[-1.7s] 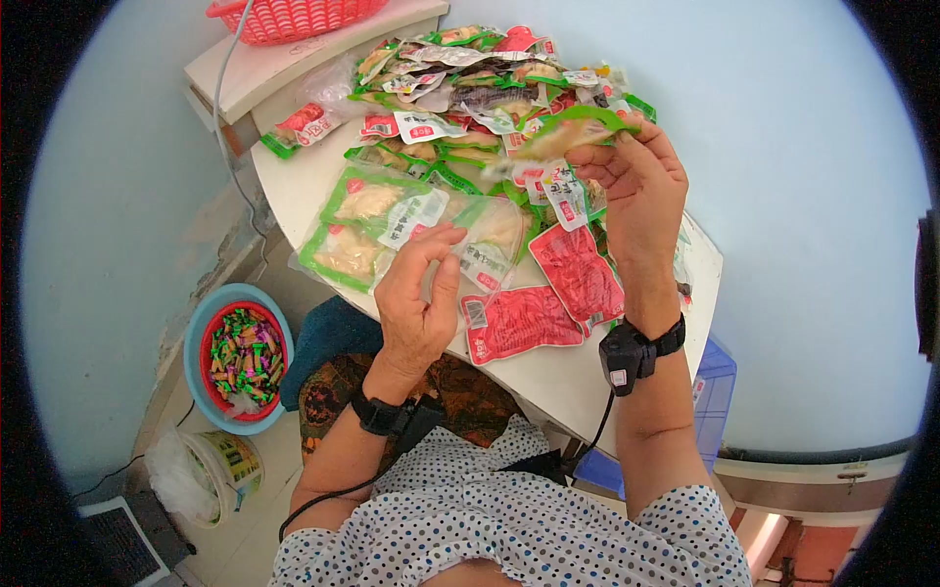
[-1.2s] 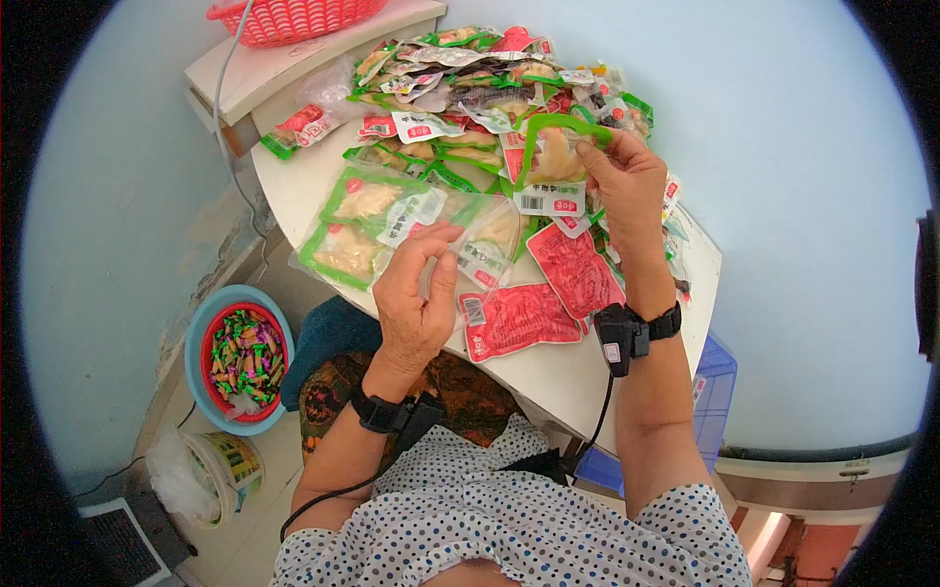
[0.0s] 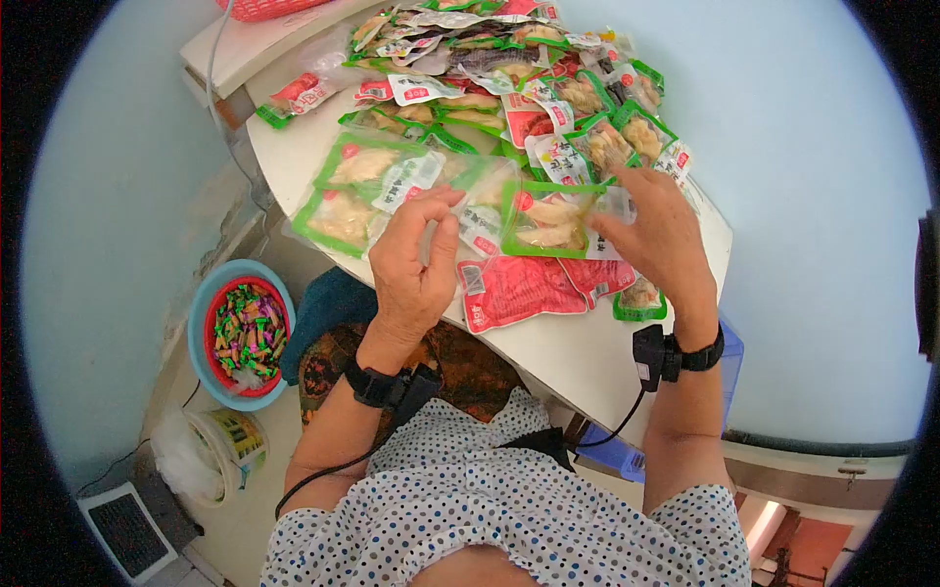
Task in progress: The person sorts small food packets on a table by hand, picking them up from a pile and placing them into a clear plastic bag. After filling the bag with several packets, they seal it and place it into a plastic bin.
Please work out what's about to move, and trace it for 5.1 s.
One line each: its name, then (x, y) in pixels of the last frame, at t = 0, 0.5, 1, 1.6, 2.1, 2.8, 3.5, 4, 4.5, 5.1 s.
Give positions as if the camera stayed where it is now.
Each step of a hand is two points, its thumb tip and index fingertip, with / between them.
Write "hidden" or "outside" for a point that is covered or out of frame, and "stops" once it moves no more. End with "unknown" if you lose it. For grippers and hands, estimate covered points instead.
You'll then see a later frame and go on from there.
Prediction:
clear zip bag with green food packets: (404, 198) (393, 201) (386, 206) (380, 203) (375, 206) (366, 208) (364, 214) (373, 209) (378, 207) (381, 208)
green-edged food packet: (566, 222) (554, 228) (584, 241) (518, 241) (477, 205) (417, 198) (346, 237) (347, 229) stops
left hand: (451, 217)/(449, 209) (454, 221)/(449, 213) (452, 223)/(449, 212) (451, 225)/(449, 211) (473, 230)/(469, 218) (484, 227)/(478, 208) (474, 228)/(472, 205) (464, 226)/(463, 212) stops
right hand: (601, 214)/(621, 174) (590, 232)/(612, 204) (628, 220)/(637, 207) (544, 226)/(533, 199) (519, 227)/(500, 201) (513, 230)/(493, 191) (451, 236)/(435, 231) (475, 239)/(464, 247) (492, 140)/(494, 122) (499, 118)/(504, 119)

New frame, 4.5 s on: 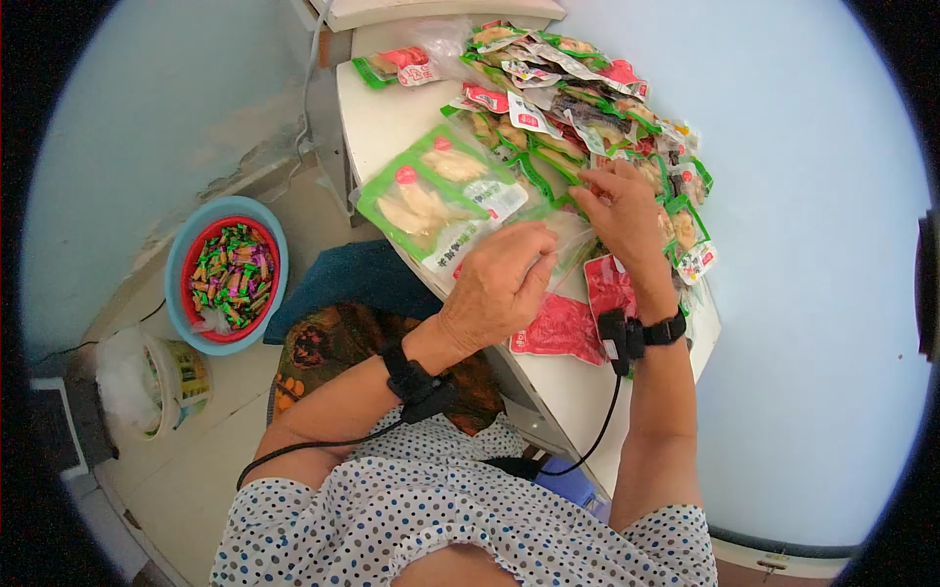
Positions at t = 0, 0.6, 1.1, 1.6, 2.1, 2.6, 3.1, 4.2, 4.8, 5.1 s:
clear zip bag with green food packets: (473, 210) (474, 212) (478, 213) (488, 219) (492, 225) (490, 216) (488, 210) (480, 213) (478, 208) (468, 205)
green-edged food packet: (558, 156) (572, 157) (645, 166) (668, 249) (585, 330) (603, 323) (587, 312) (572, 272) (528, 220) (498, 202)
left hand: (547, 259)/(548, 245) (546, 256)/(549, 245) (546, 258)/(549, 243) (547, 255)/(549, 241) (547, 256)/(550, 245) (551, 258)/(551, 246) (552, 262)/(555, 250) (556, 263)/(561, 253) stops
right hand: (579, 190)/(584, 175) (592, 174)/(595, 177) (687, 175)/(670, 175) (684, 273)/(689, 267) (599, 352)/(625, 322) (613, 352)/(625, 338) (612, 320)/(611, 309) (606, 294)/(608, 258) (582, 250)/(575, 219) (553, 247)/(548, 211)

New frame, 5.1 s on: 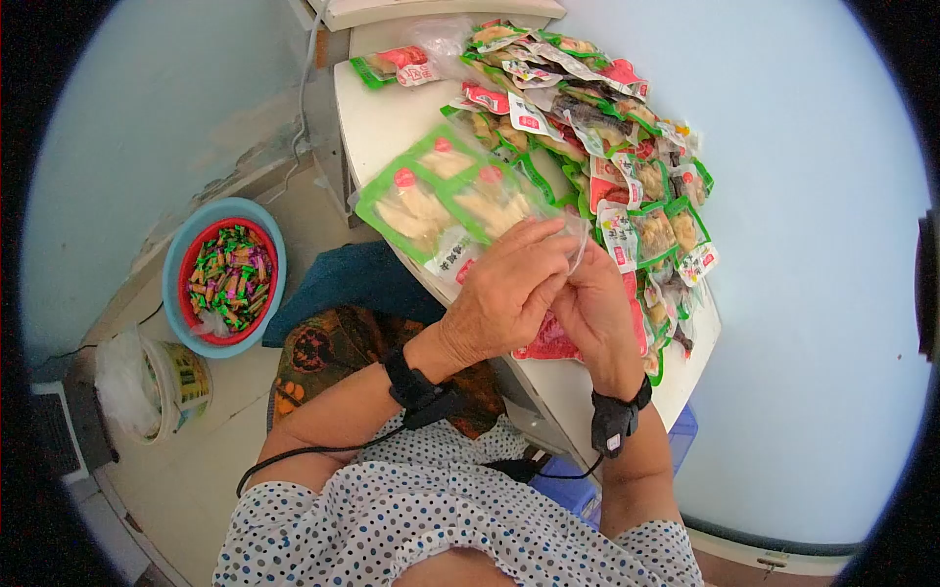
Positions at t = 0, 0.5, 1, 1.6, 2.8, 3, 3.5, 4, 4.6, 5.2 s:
clear zip bag with green food packets: (470, 210) (471, 211) (469, 208) (474, 212) (509, 238) (511, 236) (524, 243) (524, 239) (716, 314) (697, 315)
green-edged food packet: (499, 205) (504, 208) (472, 185) (471, 184) (492, 185) (492, 185) (492, 185) (492, 185) hidden hidden
left hand: (562, 275)/(562, 264) (564, 276)/(562, 270) (564, 277)/(564, 269) (562, 275)/(565, 267) (520, 361)/(546, 328) (512, 359)/(528, 328) (509, 351)/(520, 341) (482, 331)/(514, 314) (577, 264)/(632, 232) (627, 230)/(637, 129)
right hand: (555, 251)/(551, 215) (555, 250)/(563, 225) (544, 250)/(539, 214) (551, 253)/(541, 224) (596, 249)/(608, 219) (604, 247)/(604, 220) (611, 254)/(596, 223) (602, 258)/(596, 228) (767, 295)/(759, 281) (783, 285)/(767, 289)

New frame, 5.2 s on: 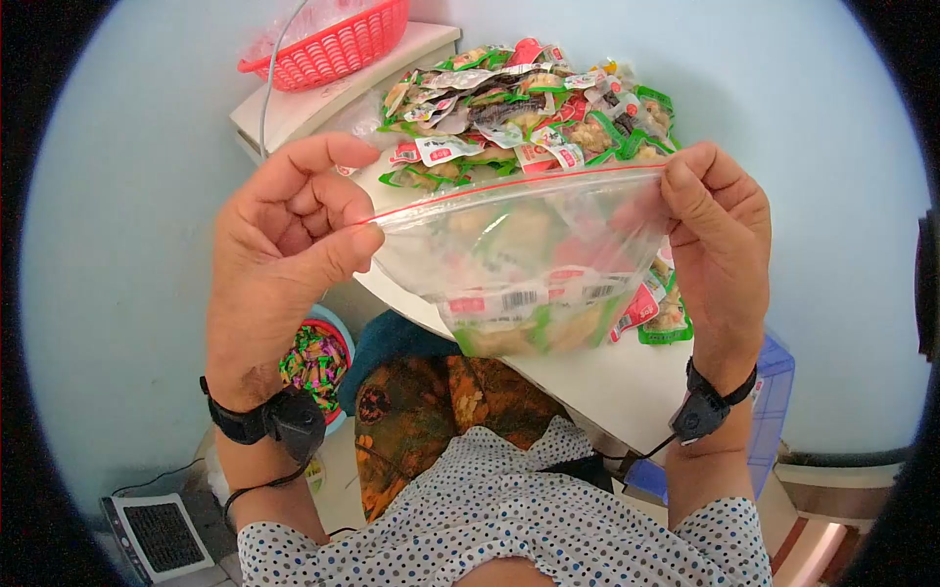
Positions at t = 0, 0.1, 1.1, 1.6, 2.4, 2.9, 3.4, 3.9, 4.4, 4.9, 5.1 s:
clear zip bag with green food packets: (526, 261) (528, 262) (588, 275) (602, 303) (613, 291) (627, 282) (600, 284) (571, 313) (500, 342) (499, 353) (555, 345)
left hand: (377, 235)/(366, 155) (380, 237)/(371, 158) (573, 229)/(555, 218) (583, 238)/(575, 211) (537, 254)/(539, 224) (542, 241)/(530, 224) (519, 259)/(500, 251) (511, 290)/(487, 281) (523, 310)/(518, 324) (524, 332)/(518, 345) (524, 318)/(518, 334)
right hand: (681, 160)/(665, 179) (679, 159)/(664, 178) (653, 194)/(633, 154) (643, 207)/(630, 207) (660, 201)/(648, 213) (647, 208)/(627, 216) (658, 206)/(621, 189) (589, 324)/(588, 289) (604, 401)/(630, 281) (584, 371)/(569, 333) (617, 339)/(604, 316)

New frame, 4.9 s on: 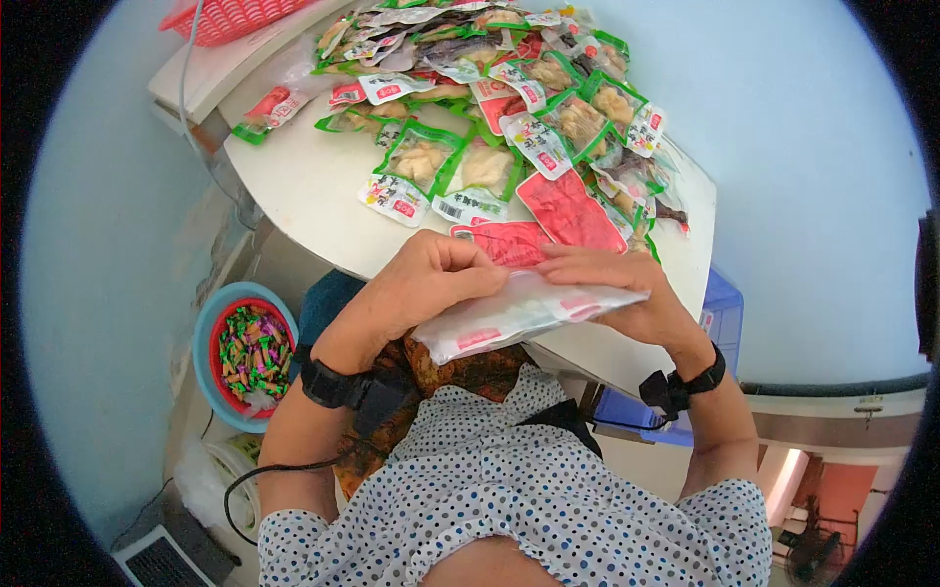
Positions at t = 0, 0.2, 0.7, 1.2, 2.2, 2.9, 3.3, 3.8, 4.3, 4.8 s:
clear zip bag with green food packets: (521, 313) (569, 294) (783, 303) (698, 361) (707, 341) stops
empty clear zip bag: hidden hidden hidden hidden hidden hidden hidden (287, 65) (287, 65) (303, 50)
left hand: (500, 281)/(493, 296) (497, 265)/(490, 283) (462, 235)/(460, 248) (460, 235)/(457, 248) (470, 237)/(463, 248) (473, 241)/(466, 243) (471, 243)/(465, 244) (445, 240)/(447, 257) (304, 98)/(299, 92) (296, 78)/(290, 73)
right hand: (570, 318)/(552, 278) (600, 281)/(585, 257) (795, 324)/(789, 315) (702, 363)/(695, 359) (665, 375)/(660, 379) (745, 257)/(734, 249) (589, 63)/(556, 52) (426, 148)/(415, 140) (419, 154)/(407, 146) (422, 157)/(410, 147)

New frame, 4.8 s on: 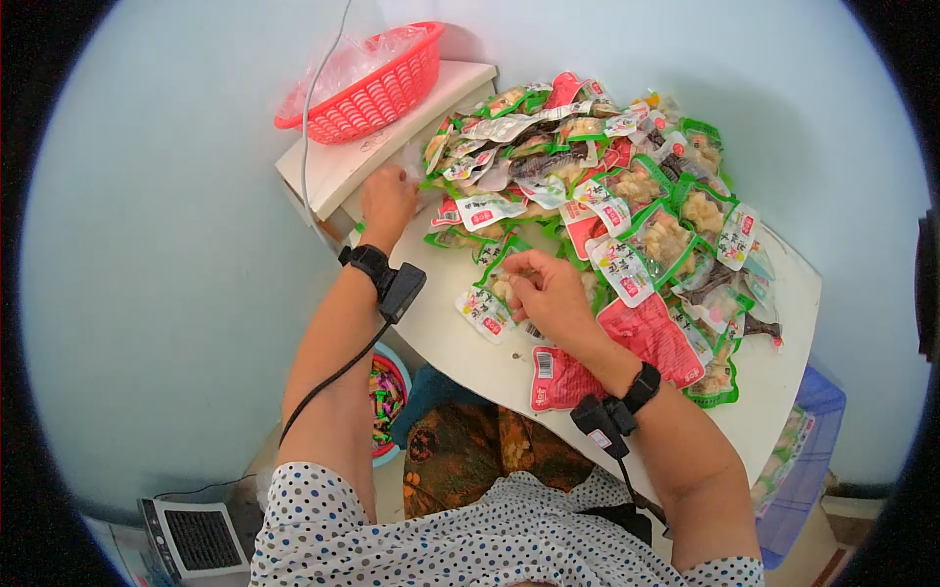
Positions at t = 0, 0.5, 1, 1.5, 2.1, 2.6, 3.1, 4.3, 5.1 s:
empty clear zip bag: (413, 158) (406, 168) (434, 140) (504, 289) (491, 276) (471, 321) (485, 320) (417, 309) (453, 306)
left hand: (409, 186)/(403, 179) (390, 152)/(383, 152) (357, 175)/(370, 186) (443, 305)/(437, 321) (411, 332)/(415, 330) (346, 314)/(365, 306) (420, 327)/(427, 323) (329, 316)/(350, 312) (422, 330)/(392, 308)
right hand: (513, 280)/(505, 269) (514, 280)/(506, 270) (507, 261)/(502, 249) (543, 226)/(495, 213) (533, 233)/(512, 236) (531, 249)/(513, 258) (532, 229)/(522, 251) (493, 334)/(498, 325) (508, 291)/(516, 296)

